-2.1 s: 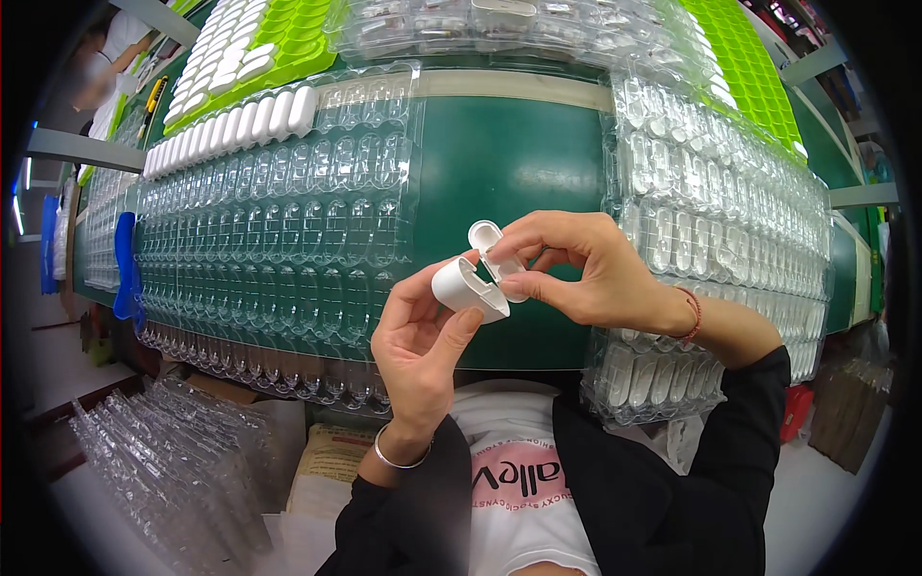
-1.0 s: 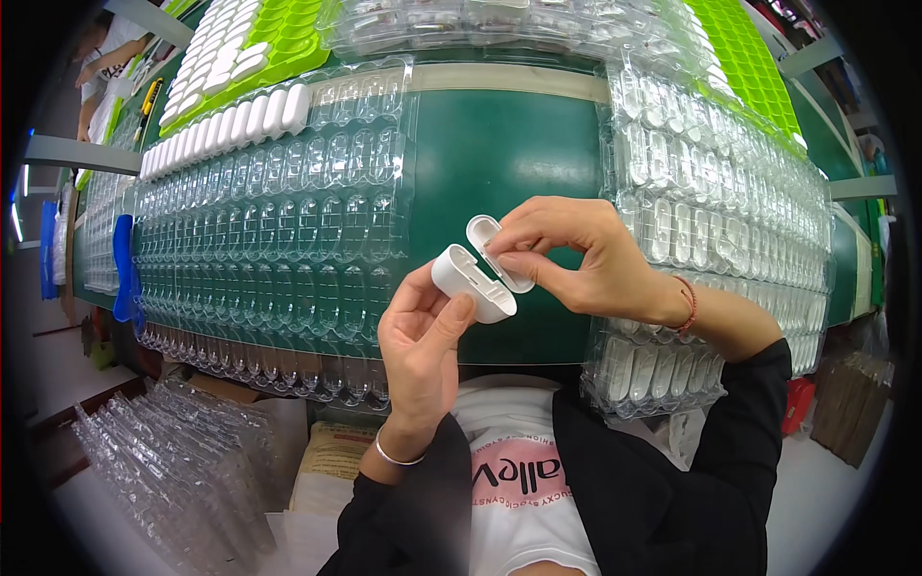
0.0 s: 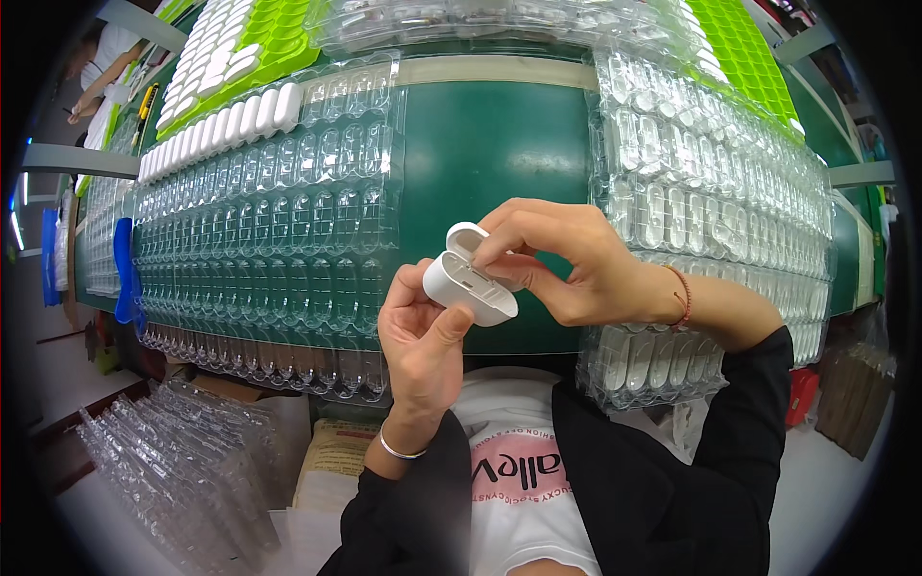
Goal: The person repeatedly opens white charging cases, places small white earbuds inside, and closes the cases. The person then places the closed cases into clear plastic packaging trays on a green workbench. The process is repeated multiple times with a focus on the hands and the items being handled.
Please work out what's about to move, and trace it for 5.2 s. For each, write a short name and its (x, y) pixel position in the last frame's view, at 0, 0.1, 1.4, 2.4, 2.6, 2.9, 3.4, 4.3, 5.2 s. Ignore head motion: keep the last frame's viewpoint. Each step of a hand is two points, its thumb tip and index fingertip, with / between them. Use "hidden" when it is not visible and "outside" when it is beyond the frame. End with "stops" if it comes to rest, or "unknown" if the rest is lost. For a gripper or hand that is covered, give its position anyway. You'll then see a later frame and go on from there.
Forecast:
white charging case body: (467, 291) (467, 289) (383, 301) (429, 331) (461, 341) (500, 368) (507, 365) (481, 344) (456, 299)
white charging case lid: (473, 246) (472, 245) (400, 270) (452, 303) (487, 314) (527, 342) (533, 339) (505, 317) (456, 247)
white case insert with battery: hidden hidden outside (420, 98) (467, 168) (498, 212) (516, 194) hidden (462, 280)
left hand: (467, 309)/(443, 273) (473, 311)/(445, 275) (425, 319)/(342, 262) (468, 353)/(391, 288) (495, 362)/(428, 297) (528, 386)/(476, 322) (533, 388)/(487, 321) (514, 367)/(449, 300) (489, 307)/(426, 263)
right hand: (506, 271)/(491, 263) (501, 277)/(490, 266) outside (442, 62)/(428, 100) (493, 133)/(475, 167) (525, 208)/(496, 194) (510, 223)/(502, 188) (480, 205)/(463, 202) (483, 286)/(460, 265)

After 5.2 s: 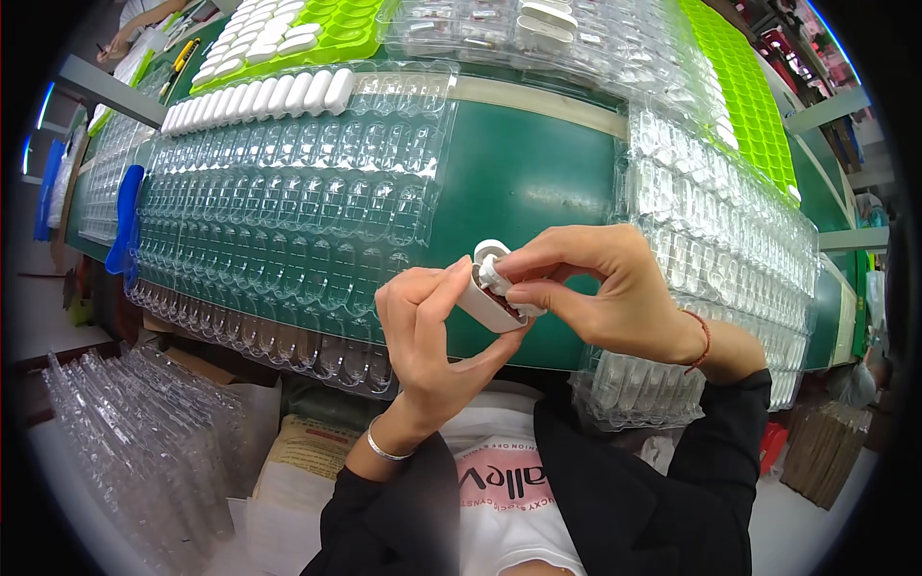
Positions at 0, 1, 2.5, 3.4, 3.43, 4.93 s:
white charging case lid: (494, 255) (491, 264) (490, 254) (481, 243) (482, 240) (492, 330)
white case insert with battery: (503, 284) (489, 291) (496, 279) (469, 262) (468, 259) hidden
left hand: (509, 317)/(474, 263) (495, 321)/(470, 276) (508, 314)/(465, 265) (498, 304)/(446, 252) (500, 301)/(445, 248) (472, 330)/(467, 285)
right hand: (519, 292)/(504, 269) (512, 304)/(498, 297) (531, 292)/(509, 275) (525, 299)/(493, 285) (528, 296)/(497, 281) (510, 324)/(492, 293)

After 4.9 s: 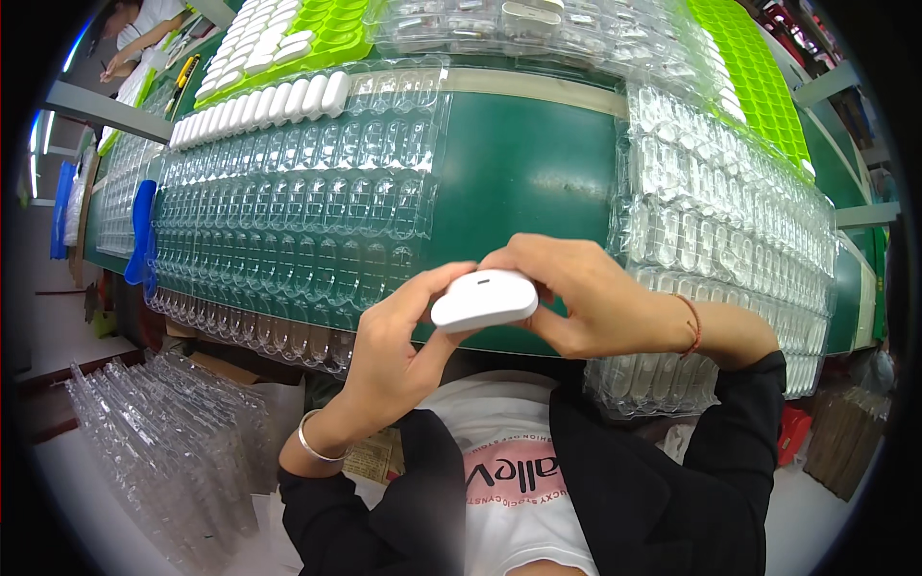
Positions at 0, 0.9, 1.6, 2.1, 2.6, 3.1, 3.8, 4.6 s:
white charging case body: (484, 300) (487, 267) (495, 229) (503, 243) (447, 133) (307, 30) stops
white charging case lid: (486, 318) (486, 286) (483, 197) (494, 226) (457, 127) (307, 26) stops
white charging case body: (334, 94) (334, 94) (334, 94) (334, 94) (334, 94) (334, 94) (342, 82) (398, 242)
left hand: (473, 319)/(466, 275) (459, 281)/(476, 261) (438, 185)/(472, 211) (434, 191)/(452, 175) (412, 146)/(432, 106) (292, 37)/(304, 21) (348, 92)/(336, 70) (383, 263)/(385, 222)
right hand: (509, 312)/(489, 281) (516, 281)/(502, 266) (502, 252)/(491, 237) (511, 262)/(506, 245) (534, 226)/(528, 193) (541, 209)/(534, 195) (533, 203)/(527, 189) (827, 263)/(828, 260)

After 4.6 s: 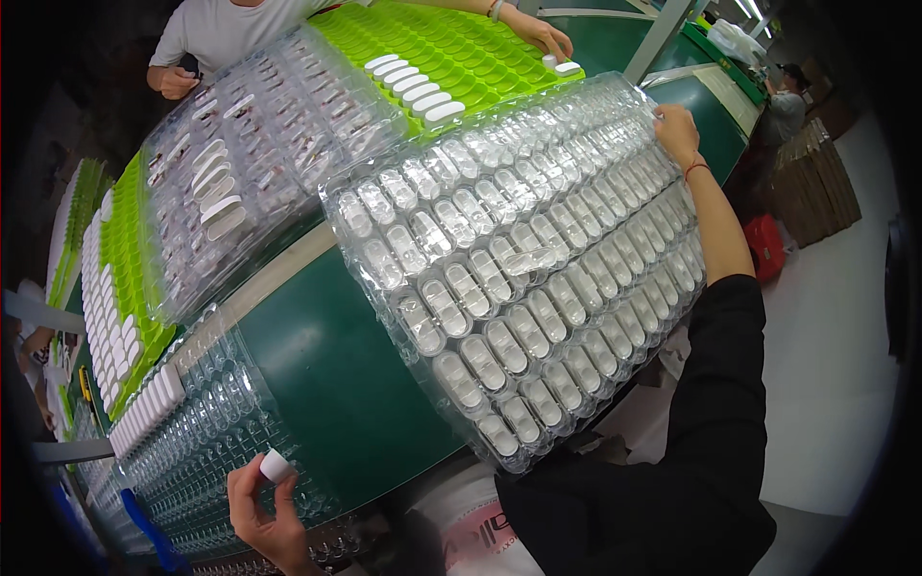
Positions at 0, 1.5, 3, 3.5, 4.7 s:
white charging case body: (277, 467) (329, 462) (333, 470) (332, 465) (339, 463)
left hand: (283, 481)/(260, 460) (338, 471)/(314, 446) (345, 480)/(315, 459) (344, 475)/(314, 452) (355, 472)/(323, 455)
right hand: (655, 120)/(654, 115) (349, 443)/(327, 432) (359, 444)/(327, 439) (360, 439)/(330, 436) (359, 424)/(333, 438)

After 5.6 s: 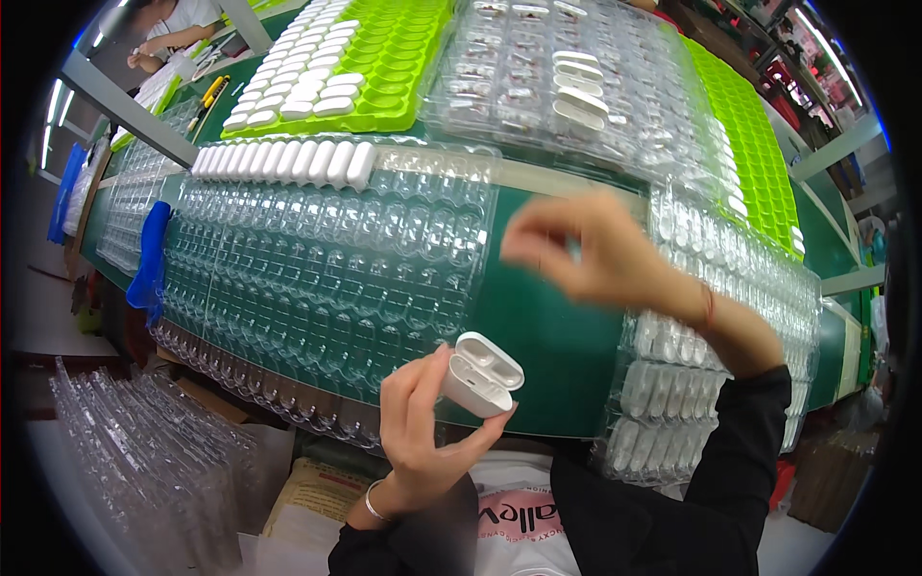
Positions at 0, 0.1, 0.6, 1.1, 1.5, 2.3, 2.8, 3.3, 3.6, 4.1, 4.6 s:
white charging case body: (474, 387) (461, 384) (438, 371) (445, 382) (505, 408) (518, 380) (521, 382) (526, 386) (524, 390) (524, 394) (518, 389)
white charging case lid: (490, 360) (479, 357) (455, 348) (466, 358) (527, 385) (521, 335) (527, 337) (528, 344) (525, 347) (515, 350) (518, 352)
white case insert with battery: hidden hidden hidden (524, 13) (574, 223) (550, 362) (544, 367) (538, 372) (533, 376) (546, 369) (558, 352)
left hand: (492, 404)/(446, 353) (484, 404)/(436, 353) (473, 397)/(415, 336) (478, 411)/(420, 347) (524, 430)/(487, 374) (531, 393)/(505, 351) (533, 392)/(511, 353) (538, 395)/(514, 366) (538, 397)/(512, 372) (539, 399)/(508, 376) (530, 396)/(500, 372)
right hand: (515, 244)/(520, 238) (521, 110)/(520, 106) (537, 17)/(533, 11) (533, 11)/(528, 12) (600, 226)/(576, 211) (569, 365)/(550, 352) (563, 373)/(547, 360) (560, 379)/(548, 368) (559, 383)/(548, 373) (569, 371)/(555, 362) (584, 347)/(555, 341)

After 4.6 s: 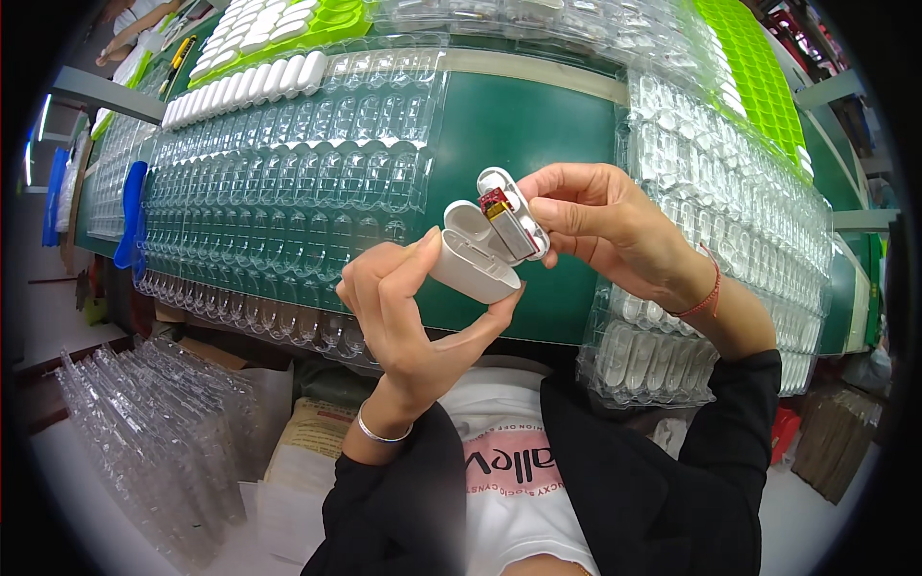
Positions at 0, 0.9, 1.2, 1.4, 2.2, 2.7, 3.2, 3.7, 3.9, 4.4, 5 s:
white charging case body: (473, 269) (479, 274) (479, 270) (481, 271) (473, 275) (471, 296) (487, 255) (504, 250) (490, 231) outside outside
white charging case lid: (470, 223) (476, 218) (480, 219) (483, 219) (474, 258) (471, 282) (468, 216) (493, 231) (488, 215) outside outside
white case insert with battery: (511, 215) (488, 249) (479, 245) (480, 246) hidden hidden (484, 249) hidden hidden hidden hidden
left hand: (495, 285)/(439, 239) (499, 287)/(452, 241) (492, 286)/(456, 245) (494, 285)/(456, 241) (468, 278)/(464, 241) (473, 301)/(472, 280) (443, 221)/(464, 224) (460, 256)/(449, 171) (480, 248)/(490, 168) outside (296, 1)/outside
right hand: (542, 205)/(510, 205) (524, 264)/(500, 248) (522, 272)/(497, 255) (528, 275)/(495, 258) (503, 279)/(491, 260) (500, 291)/(501, 279) (488, 281)/(473, 250) (496, 271)/(498, 251) (495, 258)/(496, 237) (534, 201)/(527, 183) (529, 203)/(520, 191)

